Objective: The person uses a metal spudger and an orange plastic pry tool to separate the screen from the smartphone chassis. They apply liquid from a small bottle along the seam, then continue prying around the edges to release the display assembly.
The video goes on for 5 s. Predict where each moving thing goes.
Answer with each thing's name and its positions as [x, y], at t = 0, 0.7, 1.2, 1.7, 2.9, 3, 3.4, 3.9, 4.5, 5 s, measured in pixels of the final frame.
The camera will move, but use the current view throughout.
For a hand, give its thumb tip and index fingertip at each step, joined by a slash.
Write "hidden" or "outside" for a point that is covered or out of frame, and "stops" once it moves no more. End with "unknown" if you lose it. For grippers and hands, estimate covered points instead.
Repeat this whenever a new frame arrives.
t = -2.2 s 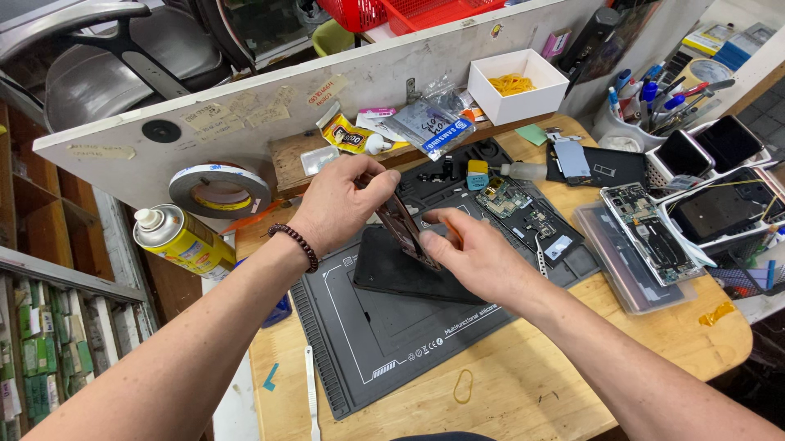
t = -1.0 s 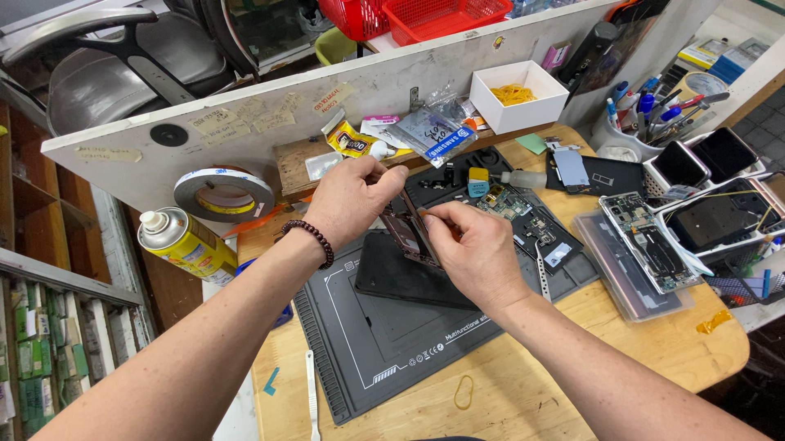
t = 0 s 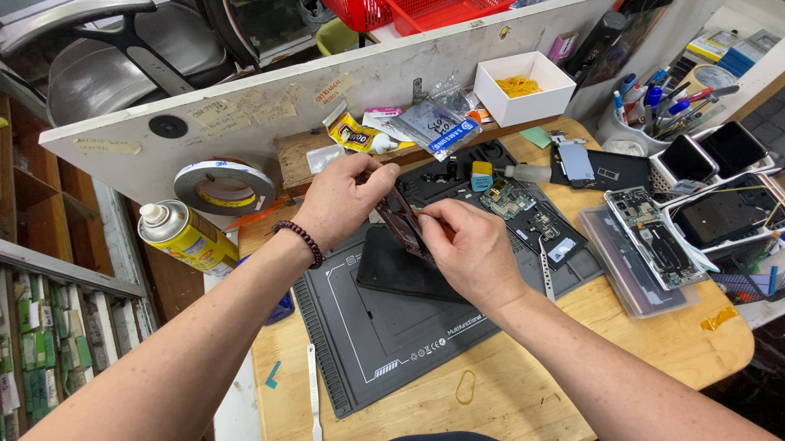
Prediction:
pink smartphone chassis with screen: [404, 222] [404, 226] [414, 228] [430, 221] [446, 230] [446, 230] [448, 233] stops
left hand: [392, 171]/[380, 182] [393, 176]/[382, 184] [411, 172]/[392, 181] [411, 203]/[404, 178] [470, 189]/[466, 188] [470, 188]/[467, 182] [470, 187]/[455, 183] [456, 215]/[452, 191] [466, 216]/[447, 189] [466, 204]/[443, 189]
right hand: [423, 218]/[426, 217] [418, 222]/[420, 214] [432, 219]/[433, 213] [455, 229]/[461, 218] [475, 239]/[473, 234] [469, 244]/[471, 239] [472, 236]/[474, 233] [461, 248]/[467, 243] stops

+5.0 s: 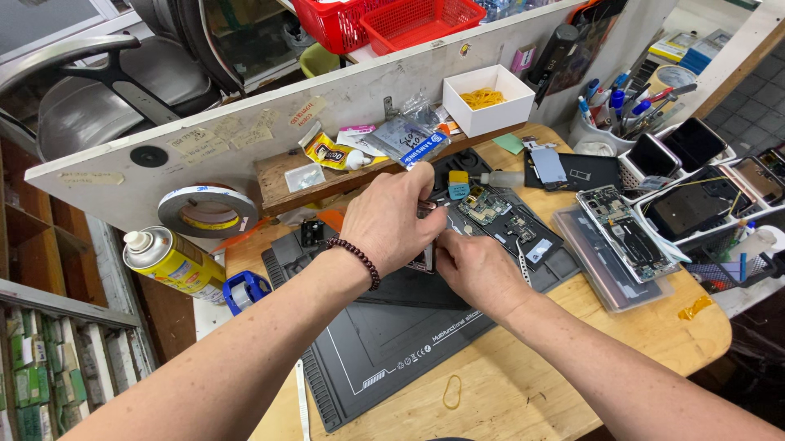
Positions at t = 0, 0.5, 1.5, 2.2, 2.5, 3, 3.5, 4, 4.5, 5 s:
pink smartphone chassis with screen: [427, 245] [428, 247] [424, 246] [425, 249] [425, 249] [403, 251] [394, 248] [397, 250] [392, 245] [385, 245]
orange plastic pry tool: hidden hidden hidden hidden hidden hidden [352, 235] [349, 206] [337, 200] [361, 203]
left hand: [441, 213]/[418, 200] [443, 217]/[421, 206] [442, 230]/[423, 218] [440, 230]/[421, 216] [441, 230]/[422, 217] [411, 243]/[394, 226] [379, 235]/[369, 223] [380, 227]/[363, 213] [376, 217]/[361, 208] [361, 217]/[350, 207]
right hand: [440, 255]/[445, 251] [441, 257]/[446, 254] [441, 252]/[444, 246] [439, 258]/[443, 255] [439, 260]/[444, 256] [430, 269]/[434, 264] [420, 265]/[425, 263] [388, 196]/[376, 219] [355, 211]/[356, 220] [369, 238]/[360, 224]

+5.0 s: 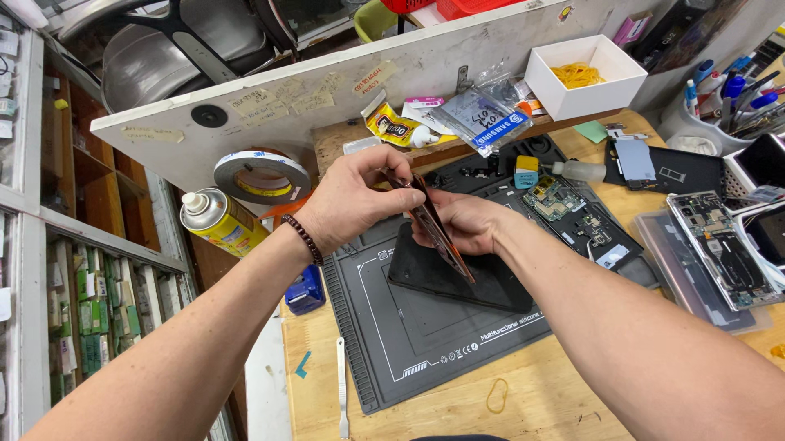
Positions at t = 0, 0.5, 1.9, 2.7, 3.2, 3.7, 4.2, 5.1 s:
orange plastic pry tool: [459, 260] [456, 259] [457, 260] [456, 266] [458, 262] [462, 264] [480, 246] [490, 219]
orange plastic pry tool: [416, 182] [430, 184] [441, 183] [442, 184] [440, 184] hidden hidden [414, 219]
left hand: [418, 199]/[407, 187] [416, 199]/[405, 187] [425, 200]/[414, 185] [425, 203]/[415, 186] [423, 202]/[414, 186] [428, 200]/[415, 187] [446, 202]/[429, 190] [436, 188]/[420, 180]
right hand: [418, 219]/[408, 202] [421, 212]/[411, 199] [423, 209]/[416, 203] [423, 207]/[416, 196] [421, 210]/[414, 200] [443, 199]/[449, 186] [476, 248]/[479, 244] [490, 232]/[488, 228]

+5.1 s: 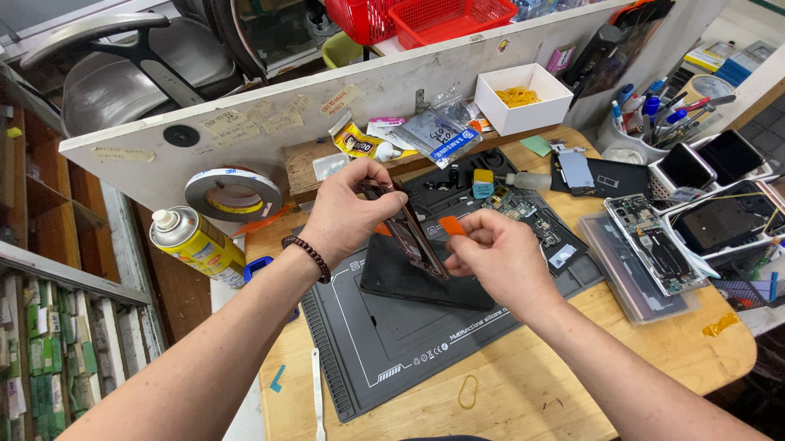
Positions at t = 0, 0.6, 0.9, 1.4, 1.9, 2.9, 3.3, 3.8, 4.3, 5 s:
pink smartphone chassis with screen: [411, 235] [408, 235] [408, 233] [406, 230] [405, 231] [405, 232] [404, 231] [402, 234] [396, 232] [378, 236]
orange plastic pry tool: [453, 227] [424, 221] hidden hidden hidden hidden hidden [440, 253] [437, 242] [403, 208]
orange plastic pry tool: [383, 229] [384, 230] [383, 230] [382, 230] [382, 230] [383, 231] [382, 230] [373, 230] [365, 231] [368, 258]
small translucent dropper bottle: [531, 181] [531, 181] [531, 181] [531, 181] [531, 181] [531, 181] [531, 181] [526, 181] [537, 186] [433, 217]
left hand: [402, 199]/[387, 192] [400, 198]/[385, 194] [400, 200]/[385, 194] [400, 199]/[385, 193] [400, 201]/[385, 193] [398, 201]/[384, 194] [398, 201]/[384, 194] [385, 196]/[371, 194] [371, 196]/[359, 197] [329, 205]/[321, 212]
right hand: [454, 239]/[452, 235] [437, 230]/[439, 228] [427, 234]/[426, 225] [432, 243]/[434, 238] [434, 249]/[439, 248] [436, 253]/[440, 250] [436, 251]/[440, 249] [518, 193]/[524, 164] [536, 194]/[544, 171] [440, 210]/[441, 215]

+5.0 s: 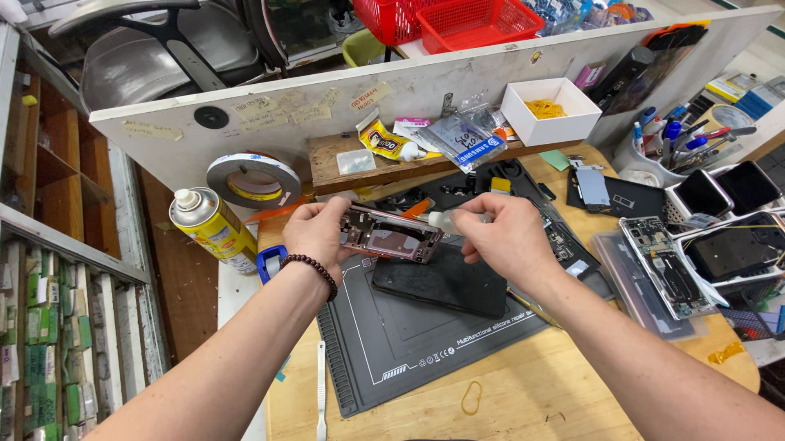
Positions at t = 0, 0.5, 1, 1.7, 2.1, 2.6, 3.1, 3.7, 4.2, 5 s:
pink smartphone chassis with screen: [390, 235] [390, 238] [389, 237] [393, 235] [413, 229] [414, 229] [426, 237] [417, 234] stops
orange plastic pry tool: [417, 209] [415, 211] [416, 211] [422, 210] [448, 228] [456, 234] [455, 258] [444, 246] hidden hidden
orange plastic pry tool: [378, 256] [381, 258] [382, 258] [373, 253] [379, 234] [384, 232] hidden hidden [395, 236] [395, 237]
small translucent dropper bottle: [451, 220] [444, 219] [446, 219] [462, 220] [565, 220] [531, 179] stops
left hand: [344, 200]/[335, 206] [345, 204]/[337, 207] [346, 204]/[338, 206] [349, 200]/[341, 204] [384, 186]/[372, 188] [396, 186]/[381, 187] [426, 209]/[406, 195] [418, 211]/[400, 200] [407, 210]/[390, 204] [406, 211]/[389, 205]
right hand: [456, 215]/[456, 219] [450, 205]/[449, 222] [448, 203]/[448, 220] [469, 208]/[458, 218] [575, 219]/[553, 211] [522, 189]/[534, 175] [464, 265]/[468, 249] [445, 251]/[450, 246] [446, 256]/[455, 257] [449, 259]/[461, 259]

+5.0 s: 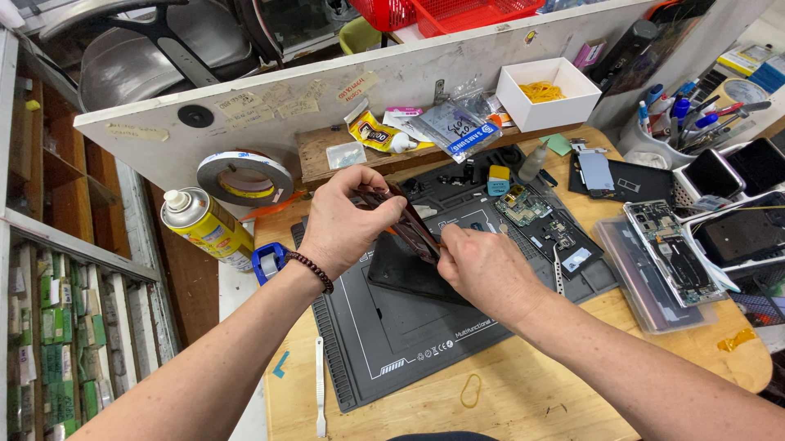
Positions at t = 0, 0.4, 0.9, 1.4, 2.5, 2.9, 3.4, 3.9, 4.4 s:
pink smartphone chassis with screen: [410, 227] [411, 228] [409, 229] [412, 228] [413, 228] [414, 227] [431, 218] [432, 222] [442, 245]
orange plastic pry tool: hidden hidden hidden [456, 250] hidden hidden [483, 238] [473, 281] [473, 281]
left hand: [400, 204]/[384, 198] [401, 203]/[385, 199] [399, 202]/[382, 197] [402, 202]/[385, 196] [404, 200]/[389, 195] [408, 200]/[392, 193] [433, 172]/[411, 173] [443, 175]/[415, 171] [459, 233]/[442, 208]
right hand: [447, 251]/[459, 251] [446, 251]/[459, 254] [447, 250]/[460, 255] [444, 248]/[449, 244] [451, 253]/[457, 252] [451, 252]/[458, 252] [493, 240]/[497, 231] [474, 238]/[475, 240] [457, 196]/[444, 201]

